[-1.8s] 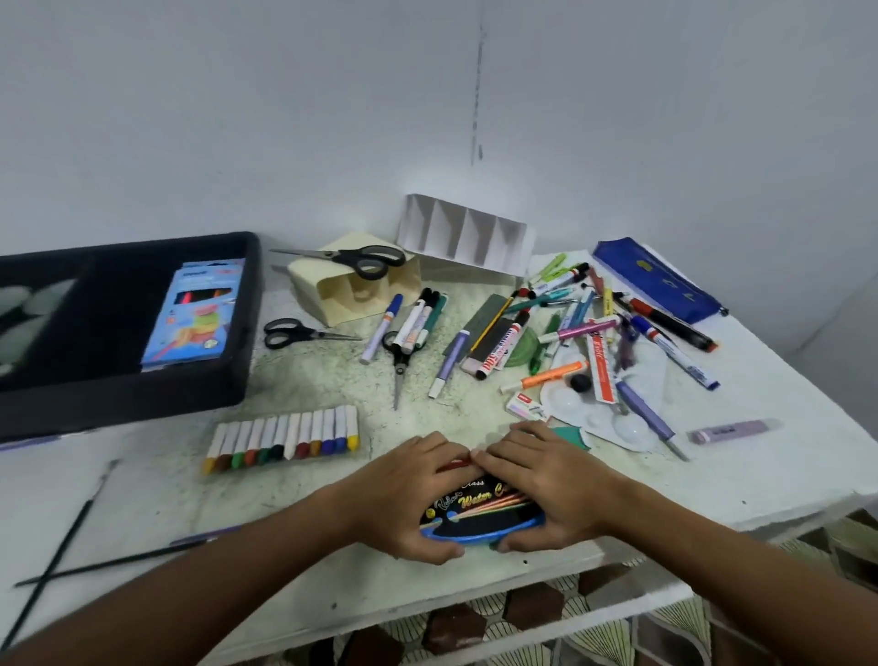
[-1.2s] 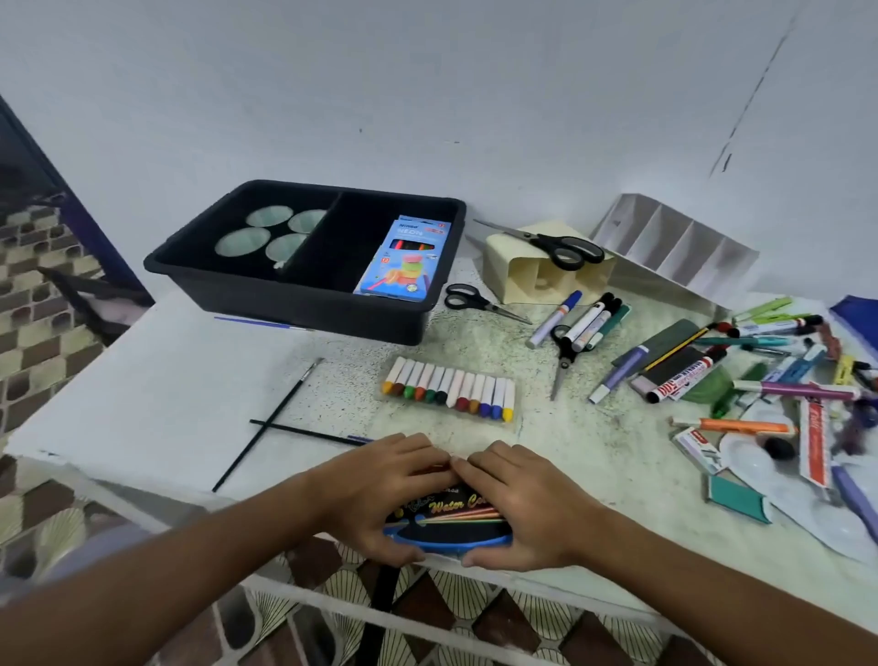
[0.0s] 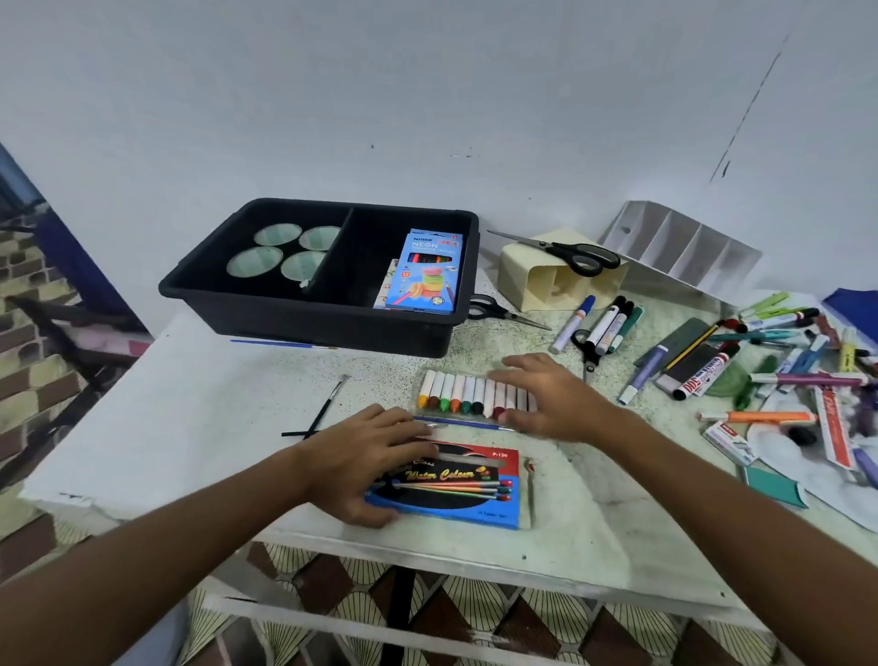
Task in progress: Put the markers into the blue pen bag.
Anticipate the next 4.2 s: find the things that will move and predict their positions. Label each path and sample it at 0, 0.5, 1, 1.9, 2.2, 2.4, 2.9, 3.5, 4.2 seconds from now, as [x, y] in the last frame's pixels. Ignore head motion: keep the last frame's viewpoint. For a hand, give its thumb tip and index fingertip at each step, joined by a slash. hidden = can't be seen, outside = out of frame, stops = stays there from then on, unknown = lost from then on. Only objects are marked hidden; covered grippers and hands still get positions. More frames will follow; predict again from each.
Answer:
red and blue watercolour box: [432, 482] [429, 474] [391, 452] [385, 453] [394, 460] [394, 459] [396, 458] [400, 458] [410, 454]
clear tray of paint tubes: [475, 395] [491, 399] [534, 410] [504, 455] [493, 460] [496, 460] [485, 459] hidden hidden
left hand: [405, 509]/[436, 445] [482, 521]/[493, 449] [440, 489]/[438, 417] [439, 493]/[436, 418] [449, 497]/[448, 426] [452, 493]/[452, 428] [458, 494]/[455, 431] [450, 490]/[455, 428] [452, 482]/[458, 402]
right hand: [495, 411]/[486, 366] [513, 425]/[493, 373] [555, 440]/[537, 392] [528, 482]/[503, 431] [502, 471]/[494, 407] [535, 486]/[541, 404] [459, 489]/[492, 406] [457, 506]/[486, 424] [507, 427]/[500, 404]

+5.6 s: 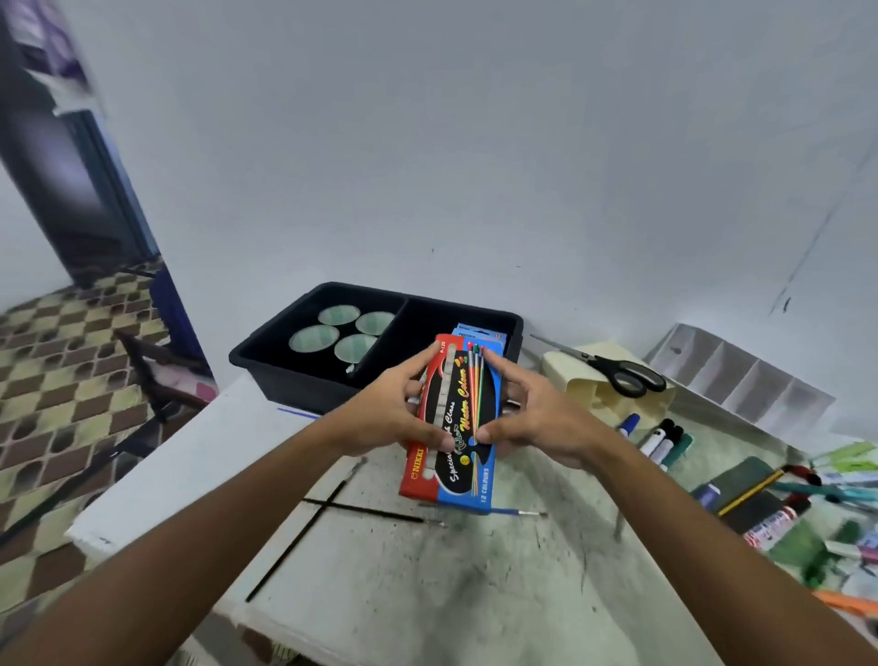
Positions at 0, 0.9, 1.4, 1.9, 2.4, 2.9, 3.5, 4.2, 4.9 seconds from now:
red and blue watercolour box: [454, 423] [465, 370] [473, 370] [471, 369] [470, 367] [477, 357] stops
blue pen bag: outside outside outside outside outside outside outside outside [738, 508]
left hand: [449, 446]/[437, 346] [452, 385]/[462, 337] [458, 403]/[474, 347] [458, 404]/[473, 349] [485, 397]/[519, 353] [785, 501]/[854, 466] outside outside [678, 502]/[686, 445]
right hand: [477, 439]/[481, 352] [449, 372]/[455, 350] [465, 401]/[478, 348] [463, 397]/[481, 347] [500, 398]/[506, 381] outside outside outside [816, 571]/[785, 469]

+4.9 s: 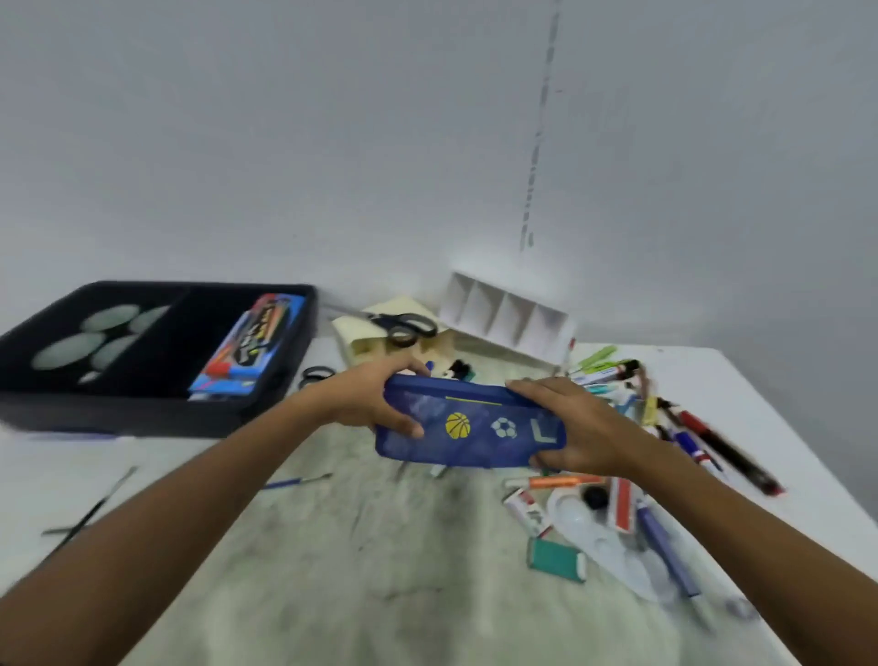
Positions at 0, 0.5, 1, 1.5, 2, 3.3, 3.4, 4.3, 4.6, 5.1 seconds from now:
blue pen bag: [471, 424] [277, 572] [266, 582] [277, 572] [266, 566] stops
yellow and black pencil: [508, 411] [508, 411] [508, 411] [508, 411] [508, 411] [508, 411] [508, 411] [508, 411] [491, 431] [494, 374]
dark flat narrow case: [503, 431] [503, 431] [503, 431] [503, 431] [503, 431] [503, 431] [495, 433] [460, 415] [448, 432] [435, 432]
left hand: [418, 432]/[428, 379] [213, 595]/[231, 505] [261, 612]/[285, 535] [267, 609]/[293, 525] [410, 513]/[415, 477] [480, 468]/[472, 434] [472, 460]/[466, 444] [437, 369]/[465, 379] [422, 384]/[446, 394] [455, 410]/[448, 405]
right hand: [532, 460]/[510, 381] [336, 597]/[311, 518] [304, 610]/[294, 546] [311, 599]/[301, 541] [480, 552]/[461, 525] [540, 457]/[519, 446] [540, 454]/[519, 450] [461, 388]/[457, 392] [495, 404]/[487, 401] [489, 349]/[485, 354]

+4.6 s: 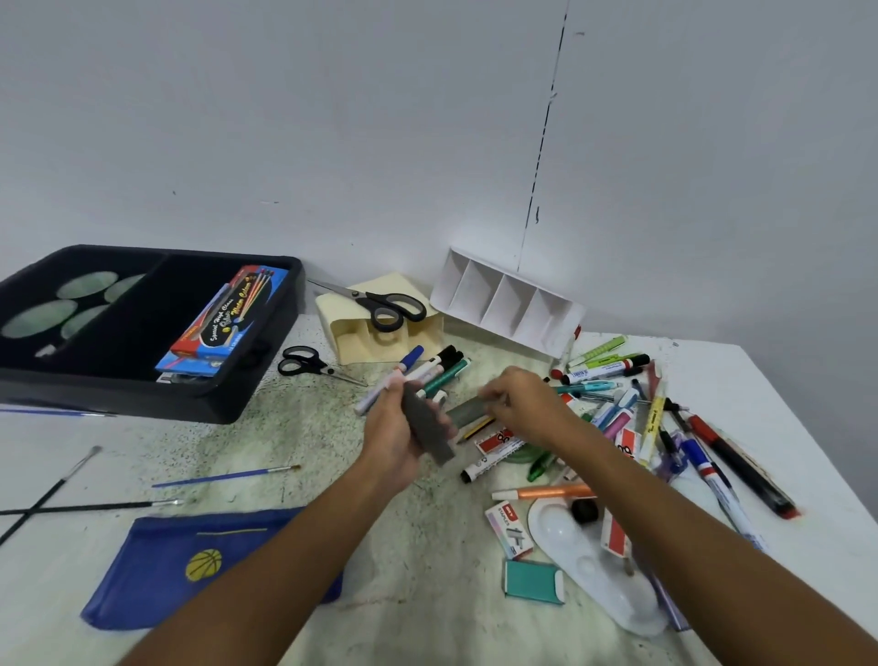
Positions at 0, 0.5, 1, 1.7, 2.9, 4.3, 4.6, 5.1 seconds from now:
blue pen bag: [213, 566] [213, 566] [213, 566] [213, 566] [213, 566] [213, 566] [213, 566] [239, 568]
yellow and black pencil: [476, 427] [480, 369] [421, 381] [401, 384] [441, 351] [481, 378] [481, 398] [278, 501]
dark flat narrow case: [428, 427] [413, 428] [411, 436] [397, 435] [417, 409] [455, 401] [466, 431] [409, 458]
grey-green ruler: [466, 411] [466, 411] [466, 411] [466, 411] [482, 384] [496, 365] [485, 385] [404, 423]
slim red and white packet: [505, 437] [505, 437] [500, 435] [470, 375] [482, 395] [458, 392] [455, 442] [417, 470]
left hand: [401, 375]/[428, 387] [435, 405]/[428, 399] [431, 404]/[433, 402] [415, 394]/[419, 395] [446, 409]/[435, 362] [392, 372]/[439, 377] [379, 428]/[378, 412] [214, 622]/[203, 500]
right hand: [482, 398]/[475, 394] [476, 341]/[471, 345] [490, 420]/[481, 411] [467, 386]/[467, 381] [432, 355]/[440, 355] [466, 334]/[471, 337] [440, 363]/[451, 362] [272, 563]/[289, 508]

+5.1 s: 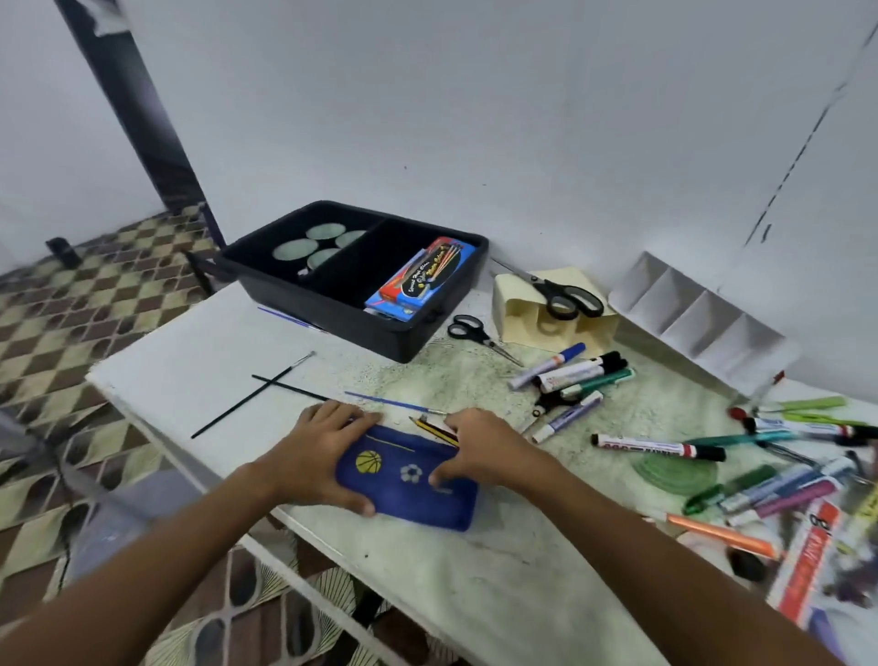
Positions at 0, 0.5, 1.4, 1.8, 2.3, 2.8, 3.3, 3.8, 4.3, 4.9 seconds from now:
blue pen bag: [401, 475] [391, 469] [397, 446] [409, 461] [405, 463] [399, 460] [404, 454] [399, 479] [399, 455] [399, 455]
yellow and black pencil: [442, 434] [494, 430] [518, 423] [426, 358] [416, 435] hidden hidden hidden hidden hidden
dark flat narrow case: [567, 438] [504, 443] [517, 415] [407, 377] hidden hidden hidden hidden hidden hidden
grey-green ruler: [570, 403] [477, 413] [507, 393] [417, 339] hidden hidden hidden hidden hidden hidden
slim red and white packet: [569, 451] [520, 462] [441, 404] [404, 377] hidden hidden hidden hidden hidden hidden
left hand: [377, 508]/[380, 414] [370, 493]/[370, 419] [357, 457]/[388, 401] [363, 475]/[402, 406] [348, 476]/[392, 410] [350, 470]/[397, 406] [364, 433]/[378, 389] [373, 474]/[405, 423] [483, 462]/[492, 438] [671, 482]/[668, 425]
right hand: [424, 482]/[443, 445] [441, 434]/[472, 440] [463, 388]/[470, 387] [389, 335]/[380, 325] [386, 469]/[396, 466] [371, 444]/[381, 410] [436, 443]/[456, 425] [424, 505]/[429, 453] [522, 483]/[525, 445] [775, 526]/[763, 507]

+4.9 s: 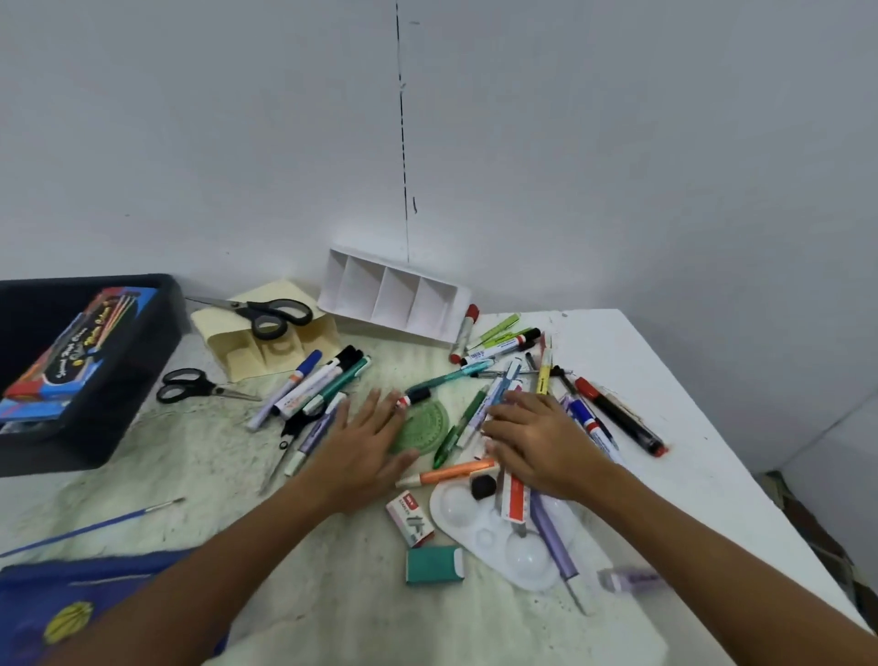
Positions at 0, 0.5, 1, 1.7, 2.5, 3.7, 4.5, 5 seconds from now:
white marker with black cap: [398, 405] [365, 396] [365, 396] [363, 392] [349, 394] [353, 412] [353, 412] hidden
teal pen: [449, 376] [432, 375] [450, 423] [435, 351] [406, 391] [558, 394] [558, 415] [470, 416]
green pen: [460, 427] [460, 427] [445, 442] [433, 353] [409, 402] [564, 390] [561, 411] [474, 419]
green protractor: [421, 427] [421, 427] [413, 430] [412, 425] [413, 421] [543, 377] [547, 391] [456, 407]
orange marker: [449, 472] [449, 472] [449, 472] [449, 472] [449, 472] [467, 464] [458, 468] [451, 471]
small round black object: [483, 486] [483, 486] [483, 486] [483, 486] [483, 486] [483, 486] [484, 447] [432, 409]
left hand: [414, 448]/[405, 395] [386, 423]/[370, 382] [417, 449]/[405, 406] [408, 442]/[398, 399] [381, 451]/[370, 389] [469, 474]/[471, 458] [495, 465]/[490, 434] [442, 436]/[424, 390]
right hand: [490, 442]/[485, 429] [452, 374]/[428, 366] [450, 446]/[442, 430] [431, 370]/[431, 361] [413, 430]/[412, 399] [522, 381]/[507, 361] [515, 391]/[504, 387] [426, 403]/[417, 396]

